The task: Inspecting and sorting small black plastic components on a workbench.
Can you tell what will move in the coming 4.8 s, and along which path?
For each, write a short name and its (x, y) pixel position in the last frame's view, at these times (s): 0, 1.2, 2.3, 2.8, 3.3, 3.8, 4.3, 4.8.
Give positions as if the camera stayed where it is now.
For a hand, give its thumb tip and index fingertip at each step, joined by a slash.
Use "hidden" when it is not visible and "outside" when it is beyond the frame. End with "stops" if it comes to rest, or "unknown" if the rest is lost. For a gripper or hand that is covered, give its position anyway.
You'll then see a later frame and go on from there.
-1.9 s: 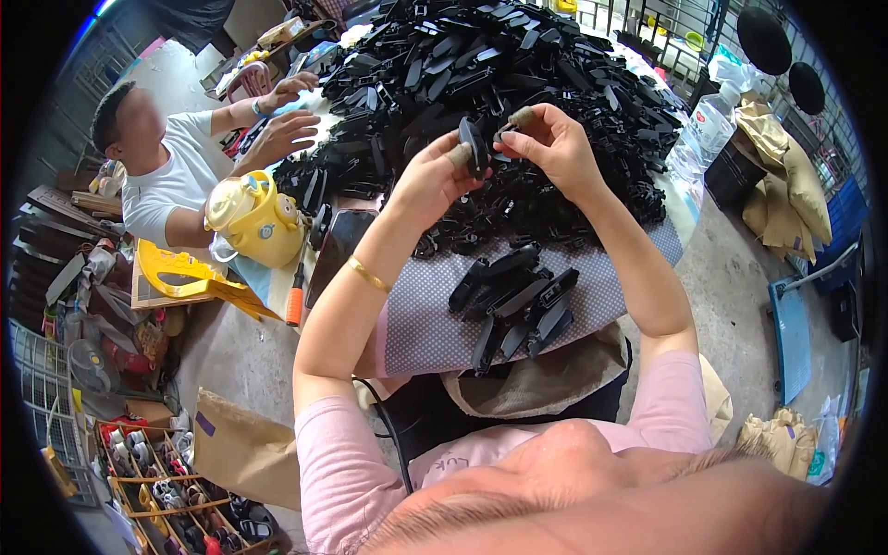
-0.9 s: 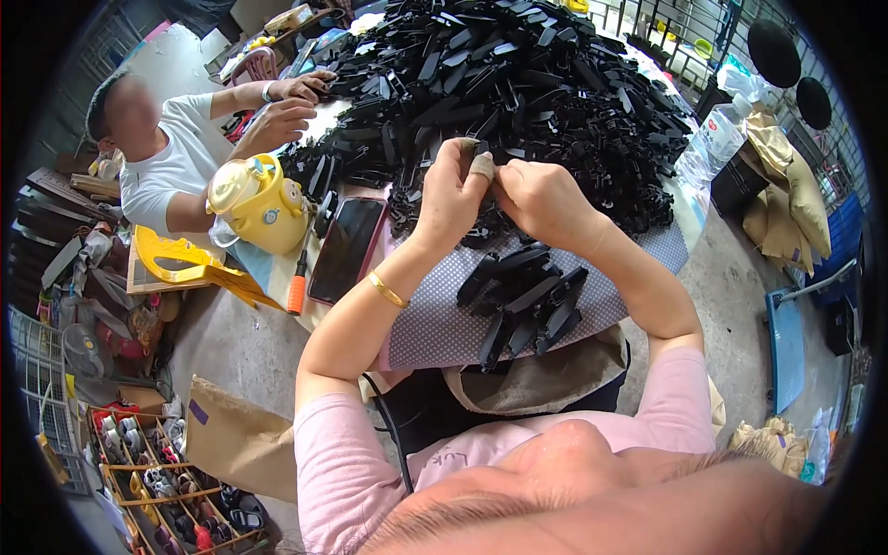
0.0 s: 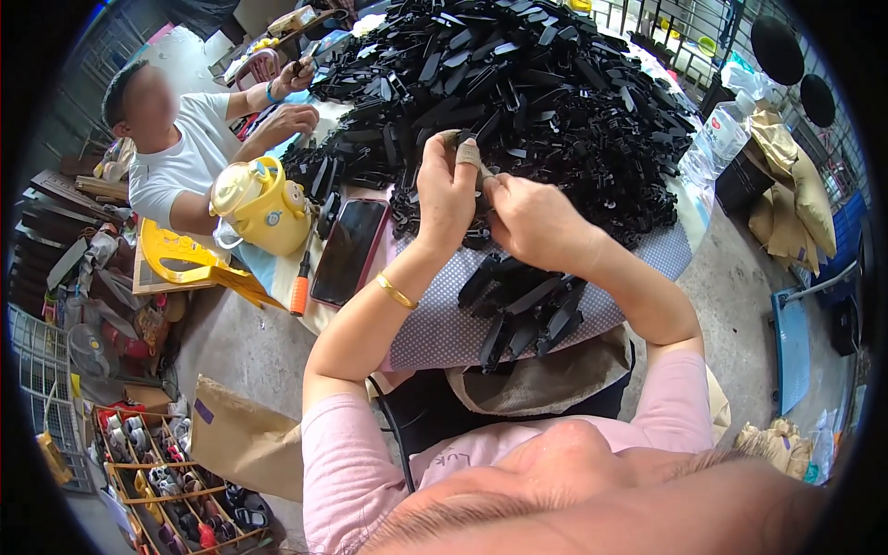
black oblong plastic part: (475, 164) (522, 259) (522, 259) (522, 259) (522, 259) hidden hidden hidden
black oblong plastic part: hidden (492, 142) (486, 171) (479, 181) (501, 228) (515, 259) stops
left hand: (469, 144)/(462, 139) (478, 134)/(488, 131) (478, 150)/(474, 148) (470, 149)/(465, 150) (515, 190)/(514, 182) (500, 129)/(479, 145) (479, 130)/(487, 129) (483, 143)/(500, 146)
right hand: (499, 209)/(498, 195) (527, 131)/(526, 121) (503, 178)/(500, 162) (493, 203)/(494, 189) (531, 159)/(519, 147) (521, 153)/(517, 144) (534, 124)/(524, 107) (512, 146)/(507, 132)

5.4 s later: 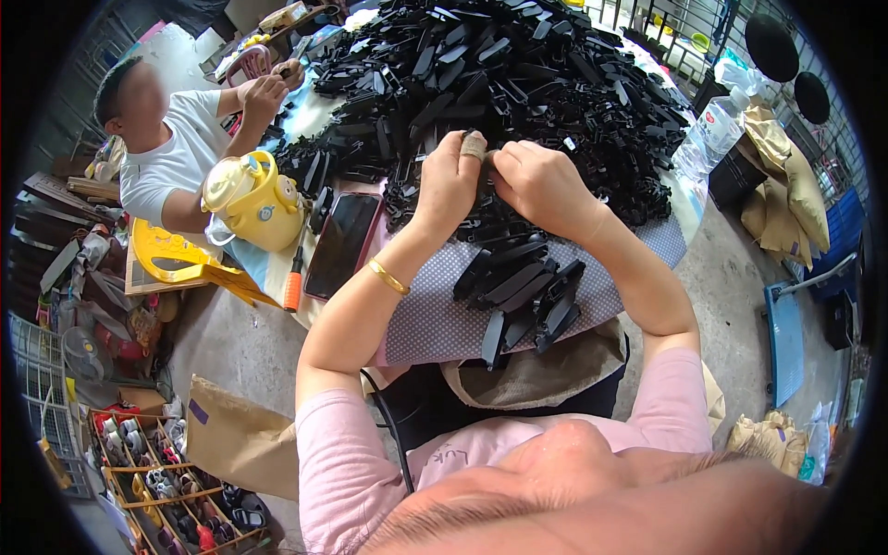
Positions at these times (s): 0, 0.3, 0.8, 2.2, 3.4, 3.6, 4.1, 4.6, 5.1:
black oblong plastic part: (483, 164) (474, 171) (511, 245) hidden hidden hidden hidden hidden hidden
bunch of black plastic parts: (520, 297) (520, 297) (531, 301) (555, 383) hidden hidden hidden hidden hidden
small black plastic clip: hidden hidden hidden hidden hidden hidden (481, 155) (526, 118) (516, 142)
left hand: (473, 135)/(478, 143) (459, 131)/(467, 145) (516, 252)/(506, 231) (534, 415)/(565, 388) (531, 388)/(554, 369) (523, 415)/(536, 385) (503, 433)/(513, 428) (544, 275)/(556, 267) (463, 154)/(435, 136)
right hand: (498, 178)/(503, 173) (486, 197)/(487, 183) (527, 177)/(520, 165) (503, 160)/(499, 146) (490, 163)/(487, 149) (486, 165)/(483, 151) (488, 163)/(487, 151) (526, 126)/(523, 110) (509, 146)/(506, 133)

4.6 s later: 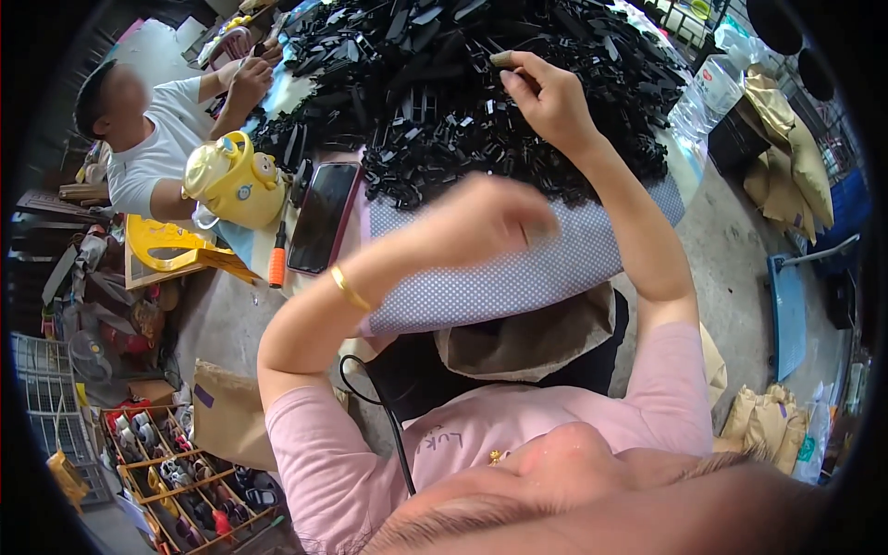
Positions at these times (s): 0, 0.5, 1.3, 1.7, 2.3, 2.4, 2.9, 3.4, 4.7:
black oblong plastic part: hidden (428, 102) (459, 123) (457, 119) (449, 119) (452, 122) (441, 128) (520, 250) (520, 250)
small black plastic clip: (502, 71) (492, 96) (475, 110) (479, 100) (475, 118) hidden hidden hidden hidden
left hand: (527, 233)/(540, 224) (440, 113)/(411, 96) (454, 117)/(469, 110) (455, 115)/(469, 106) (452, 111)/(461, 107) (454, 113)/(457, 110) (442, 110)/(428, 107) (513, 212)/(496, 200) (444, 92)/(457, 97)
right hand: (503, 78)/(499, 62) (486, 100)/(482, 87) (478, 118)/(479, 101) (478, 113)/(473, 95) (483, 128)/(480, 111) (484, 130)/(480, 113) (465, 164)/(468, 150) (479, 131)/(458, 111) (481, 103)/(475, 87)

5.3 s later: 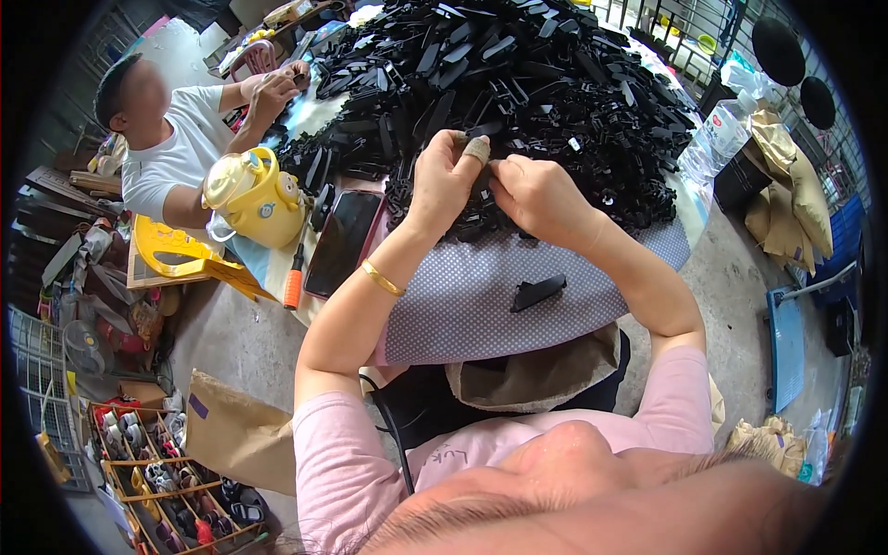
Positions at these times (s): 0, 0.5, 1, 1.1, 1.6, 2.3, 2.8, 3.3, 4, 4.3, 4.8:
black oblong plastic part: (484, 166) (516, 233) (518, 272) stops
black oblong plastic part: hidden hidden hidden (443, 177) (474, 150) (482, 157) (476, 177) (464, 184) (508, 290) stops
black oblong plastic part: hidden hidden hidden hidden hidden hidden hidden hidden (481, 132) (487, 127) (487, 163)
small black plastic clip: hidden hidden hidden hidden hidden hidden hidden hidden hidden (517, 127) (497, 148)
left hand: (482, 143)/(471, 152) (523, 244)/(506, 233) (429, 185)/(431, 167) (431, 181)/(432, 164) (455, 134)/(472, 132) (458, 145)/(471, 129) (470, 144)/(468, 142) (454, 143)/(445, 146) (474, 137)/(467, 126) (480, 138)/(472, 124) (472, 147)/(478, 138)
right hand: (495, 187)/(496, 177) (502, 172)/(488, 153) (499, 181)/(495, 175) (499, 181)/(499, 174) (504, 152)/(498, 133) (503, 156)/(503, 140) (493, 188)/(491, 170) (489, 210)/(484, 192) (505, 196)/(496, 183) (519, 137)/(517, 120) (502, 161)/(496, 141)

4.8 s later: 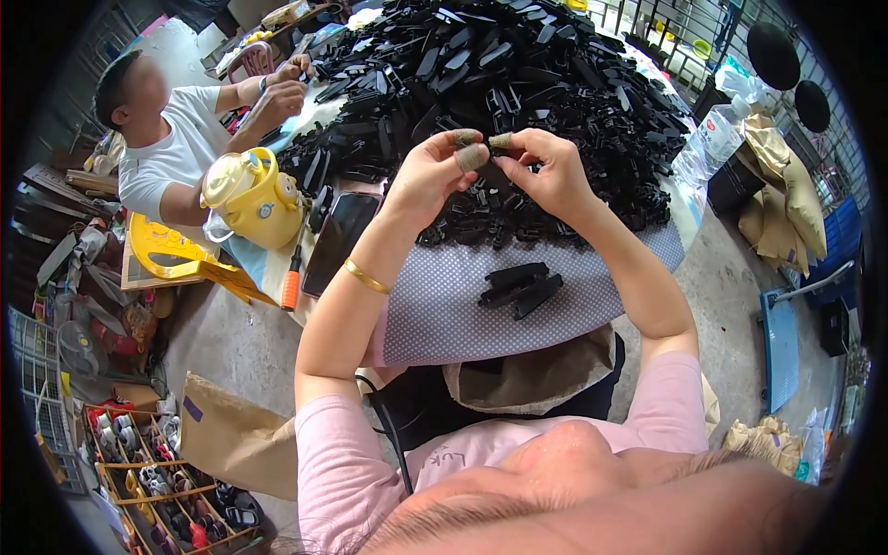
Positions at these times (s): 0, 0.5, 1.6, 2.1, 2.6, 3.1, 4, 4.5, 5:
black oblong plastic part: (487, 165) (478, 171) (501, 232) (508, 310) stops
black oblong plastic part: hidden hidden hidden hidden (489, 146) (484, 157) (483, 161) (463, 153) (508, 284)
left hand: (472, 149)/(478, 141) (461, 140)/(479, 138) (513, 198)/(506, 193) (460, 147)/(471, 126) (470, 132)/(488, 134) (472, 137)/(484, 143) (485, 148)/(473, 149) (470, 137)/(449, 136) (534, 258)/(520, 232)
right hand: (502, 164)/(495, 144) (502, 170)/(507, 159) (519, 175)/(506, 163) (510, 200)/(511, 193) (511, 143)/(507, 128) (501, 162)/(500, 150) (499, 179)/(502, 169) (489, 201)/(483, 188) (506, 197)/(501, 185)

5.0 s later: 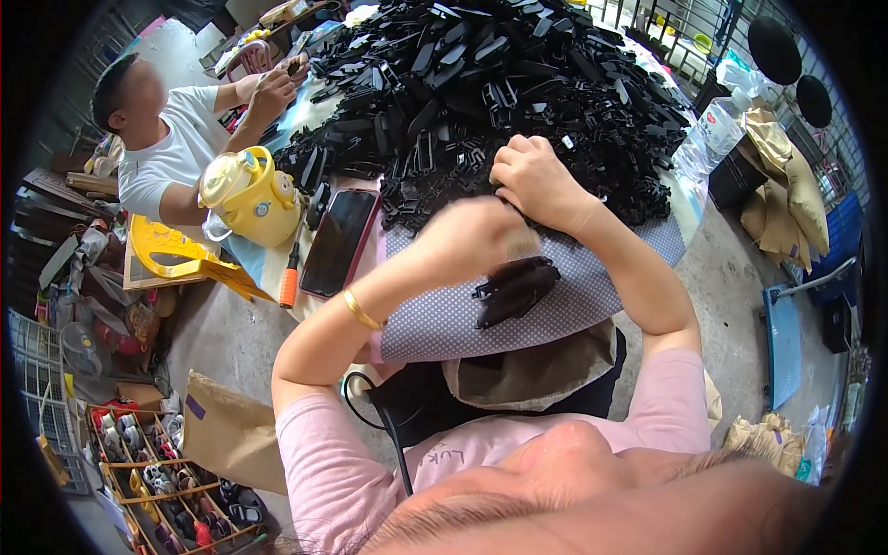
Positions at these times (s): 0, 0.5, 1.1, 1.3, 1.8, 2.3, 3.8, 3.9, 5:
black oblong plastic part: hidden (441, 141) (481, 157) (479, 160) (473, 164) (461, 166) (489, 258) stops
left hand: (530, 254)/(517, 228) (444, 137)/(436, 118) (470, 155)/(477, 134) (471, 154)/(480, 136) (470, 149)/(467, 151) (460, 147)/(446, 143) (476, 145)/(480, 142) (478, 146)/(480, 143) (469, 143)/(477, 144)
right hand: (503, 193)/(498, 180) (498, 155)/(490, 137) (503, 142)/(487, 129) (495, 150)/(487, 136) (489, 178)/(490, 166) (487, 202)/(482, 191) (503, 142)/(493, 127) (503, 144)/(492, 129) (494, 173)/(493, 158)

